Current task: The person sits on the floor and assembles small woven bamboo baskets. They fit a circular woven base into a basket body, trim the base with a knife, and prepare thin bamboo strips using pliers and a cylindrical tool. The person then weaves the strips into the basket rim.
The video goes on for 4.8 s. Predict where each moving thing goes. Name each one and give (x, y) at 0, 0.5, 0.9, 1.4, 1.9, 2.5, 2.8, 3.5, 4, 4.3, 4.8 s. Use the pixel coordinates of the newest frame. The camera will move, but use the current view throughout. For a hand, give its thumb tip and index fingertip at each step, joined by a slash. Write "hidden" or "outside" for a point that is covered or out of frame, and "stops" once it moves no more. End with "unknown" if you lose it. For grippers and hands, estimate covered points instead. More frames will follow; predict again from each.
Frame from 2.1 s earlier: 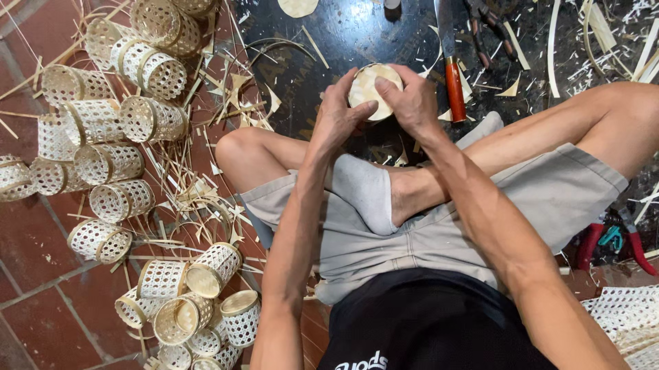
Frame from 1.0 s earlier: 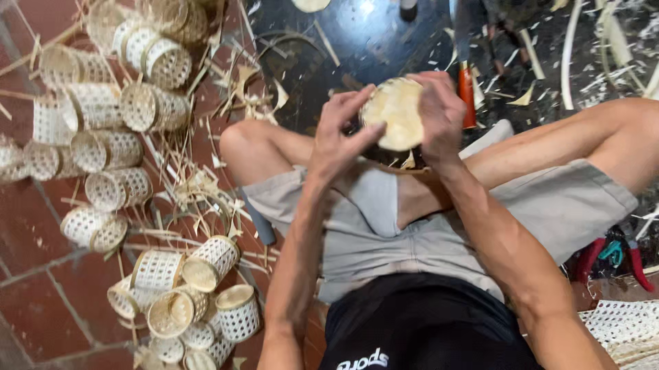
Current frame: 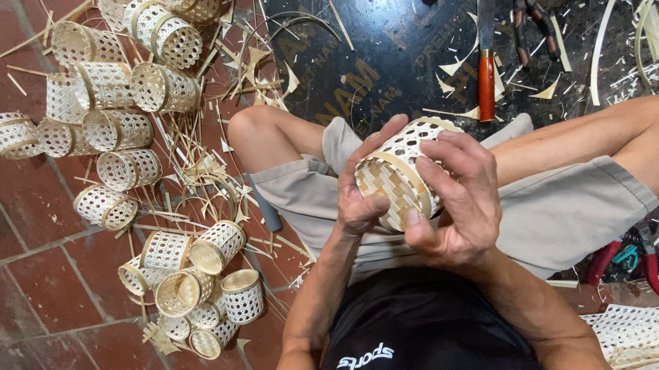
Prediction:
open-weave bamboo basket body: (409, 168) (364, 160) (381, 98) (378, 92) (383, 88) (383, 84) (380, 90) (382, 100) (386, 101) (386, 99) (357, 112)
tan woven bamboo disc: (391, 192) (387, 132) (389, 83) (387, 79) (391, 73) (390, 76) (387, 76) (389, 90) (393, 92) (394, 91) (376, 105)
left hand: (380, 208)/(381, 138) (383, 134)/(370, 94) (386, 98)/(374, 51) (384, 85)/(374, 54) (387, 78)/(376, 46) (386, 81)/(375, 49) (382, 82)/(372, 48) (389, 70)/(382, 48) (394, 65)/(392, 53) (395, 68)/(391, 54) (361, 101)/(358, 65)
right hand: (406, 210)/(421, 162) (398, 139)/(402, 97) (399, 84)/(417, 59) (393, 72)/(407, 60) (397, 77)/(413, 46) (406, 69)/(406, 49) (403, 68)/(401, 49) (392, 69)/(389, 58) (404, 73)/(405, 61) (402, 62)/(397, 56) (427, 74)/(414, 63)

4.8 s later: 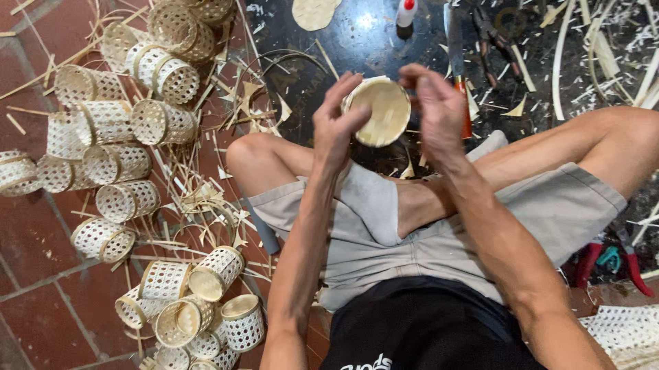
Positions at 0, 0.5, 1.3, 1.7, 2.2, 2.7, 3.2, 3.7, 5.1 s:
open-weave bamboo basket body: (375, 108) (352, 156) (343, 200) (364, 245) (356, 252) (385, 182) (363, 130) stops
tan woven bamboo disc: (379, 113) (380, 183) (377, 194) (398, 253) (387, 257) (410, 150) (408, 88) (397, 102) (402, 156)
left hand: (365, 109)/(360, 77) (376, 186)/(359, 160) (340, 221)/(346, 190) (355, 274)/(370, 236) (346, 282)/(366, 242) (359, 137)/(371, 147) (328, 79)/(329, 77) (361, 113)/(379, 110) (404, 160)/(410, 141)
right hand: (426, 81)/(412, 73) (422, 108)/(417, 101) (366, 180)/(354, 160) (385, 240)/(377, 226) (373, 250)/(364, 229) (428, 130)/(425, 117) (431, 84)/(431, 62) (484, 91)/(454, 77) (429, 143)/(425, 140)

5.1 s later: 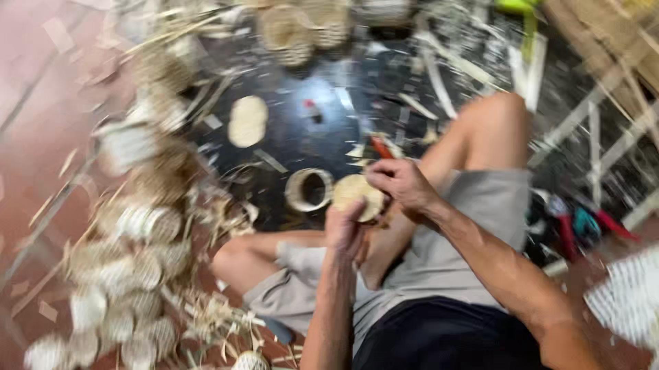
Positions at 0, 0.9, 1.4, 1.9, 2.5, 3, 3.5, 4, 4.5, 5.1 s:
tan woven bamboo disc: (357, 197) (397, 209) (405, 223) (412, 203) (447, 191) (450, 198) (464, 234) (447, 236) (434, 206) (435, 207)
pale herringbone woven bamboo disc: hidden hidden hidden hidden (474, 192) (455, 201) (471, 237) (452, 241) (435, 209) (436, 211)
left hand: (360, 200)/(360, 183) (404, 210)/(391, 203) (398, 228)/(402, 216) (397, 208)/(407, 195) (415, 186)/(452, 180) (411, 200)/(446, 196) (426, 245)/(461, 223) (408, 254)/(459, 215) (432, 215)/(435, 197) (436, 216)/(439, 199)
right hand: (373, 179)/(370, 177) (536, 198)/(528, 194) (639, 135)/(636, 136) outside (509, 189)/(510, 181) (471, 234)/(472, 217) (457, 265)/(488, 195) (439, 277)/(473, 207) (457, 246)/(483, 179) (478, 226)/(465, 192)

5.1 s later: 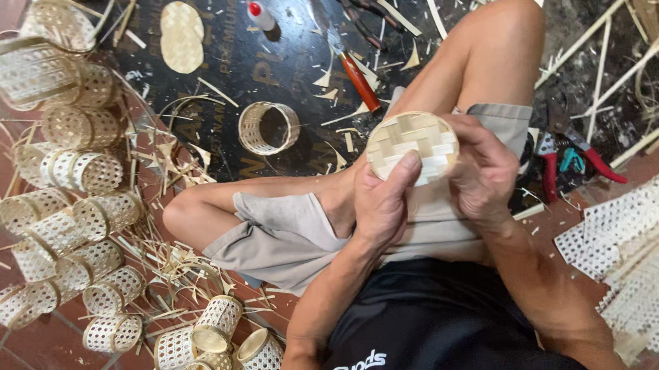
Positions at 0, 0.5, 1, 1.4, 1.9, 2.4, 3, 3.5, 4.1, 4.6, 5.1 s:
tan woven bamboo disc: (411, 146) (436, 153) (437, 162) (433, 179) (426, 175) (409, 174) (345, 178) (370, 162) (371, 182) (367, 195) (365, 199)
pale herringbone woven bamboo disc: (412, 150) (438, 157) (440, 166) (433, 183) (422, 179) (407, 177) (343, 180) (371, 166) (372, 185) (368, 198) (365, 203)
large dark metal scissors: (553, 149) (553, 149) (553, 149) (553, 149) (553, 149) (553, 149) (553, 149) (524, 142) (430, 182) (430, 192) (420, 196)
left hand: (412, 156)/(417, 136) (435, 179)/(438, 153) (438, 176)/(439, 172) (429, 191)/(433, 185) (414, 170)/(425, 154) (409, 172)/(408, 153) (345, 176)/(344, 160) (369, 162)/(369, 145) (381, 186)/(386, 166) (376, 197)/(385, 179) (376, 202)/(383, 188)
right hand: (459, 167)/(447, 126) (465, 158)/(462, 145) (469, 161)/(463, 150) (455, 184)/(463, 180) (446, 181)/(456, 176) (435, 176)/(433, 177) (438, 176)/(439, 156) (504, 149)/(526, 130) (434, 222)/(415, 168) (438, 225)/(415, 176) (432, 223)/(409, 192)

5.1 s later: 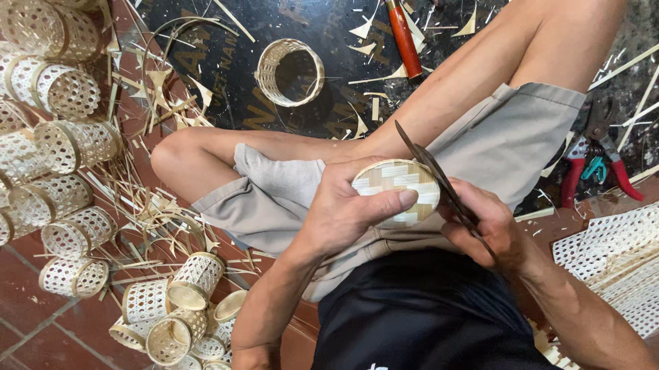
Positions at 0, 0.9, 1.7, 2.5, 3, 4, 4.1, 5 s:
tan woven bamboo disc: (395, 190) (394, 199) (392, 209) (386, 194) (385, 156) (378, 161) (380, 162) (382, 173)
pale herringbone woven bamboo disc: (395, 194) (394, 204) (391, 213) (386, 198) (385, 159) (378, 164) (380, 165) (382, 176)
large dark metal scissors: (448, 193) (443, 201) (441, 204) (444, 143) (492, 118) (432, 176) (432, 176) (436, 180)
left hand: (410, 196)/(417, 180) (409, 211)/(416, 196) (396, 222)/(412, 199) (389, 206)/(394, 183) (392, 160)/(394, 133) (384, 164)/(386, 144) (385, 164)/(383, 142) (390, 175)/(389, 159)
right hand: (448, 221)/(432, 186) (447, 229)/(431, 204) (451, 228)/(429, 195) (417, 199)/(417, 163) (421, 178)/(442, 136) (421, 213)/(409, 176) (425, 214)/(415, 170) (429, 212)/(426, 195)

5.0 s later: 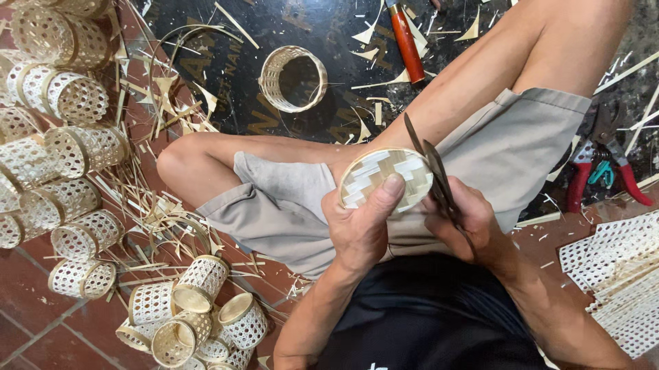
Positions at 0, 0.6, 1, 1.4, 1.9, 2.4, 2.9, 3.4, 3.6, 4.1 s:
tan woven bamboo disc: (386, 180) (385, 185) (384, 188) (382, 190) (385, 200) (385, 208) (386, 218) (381, 224) (380, 223) (380, 210)
pale herringbone woven bamboo disc: (386, 183) (384, 188) (384, 191) (382, 193) (385, 203) (385, 211) (386, 223) (381, 229) (380, 228) (381, 213)
large dark metal scissors: (441, 187) (440, 192) (439, 193) (438, 193) (441, 197) (442, 203) (435, 206) (434, 215) (434, 213) (405, 170)
left hand: (394, 183)/(393, 166) (392, 189)/(400, 175) (395, 193)/(405, 183) (395, 195)/(403, 183) (397, 206)/(407, 195) (399, 218)/(409, 207) (397, 233)/(409, 211) (382, 246)/(397, 226) (386, 247)/(399, 223) (386, 228)/(398, 203)
right hand: (434, 218)/(430, 202) (438, 224)/(428, 200) (439, 222)/(428, 200) (442, 219)/(427, 198) (449, 225)/(426, 192) (452, 224)/(427, 199) (456, 224)/(429, 192) (462, 233)/(432, 190) (457, 228)/(436, 196) (402, 205)/(393, 170)

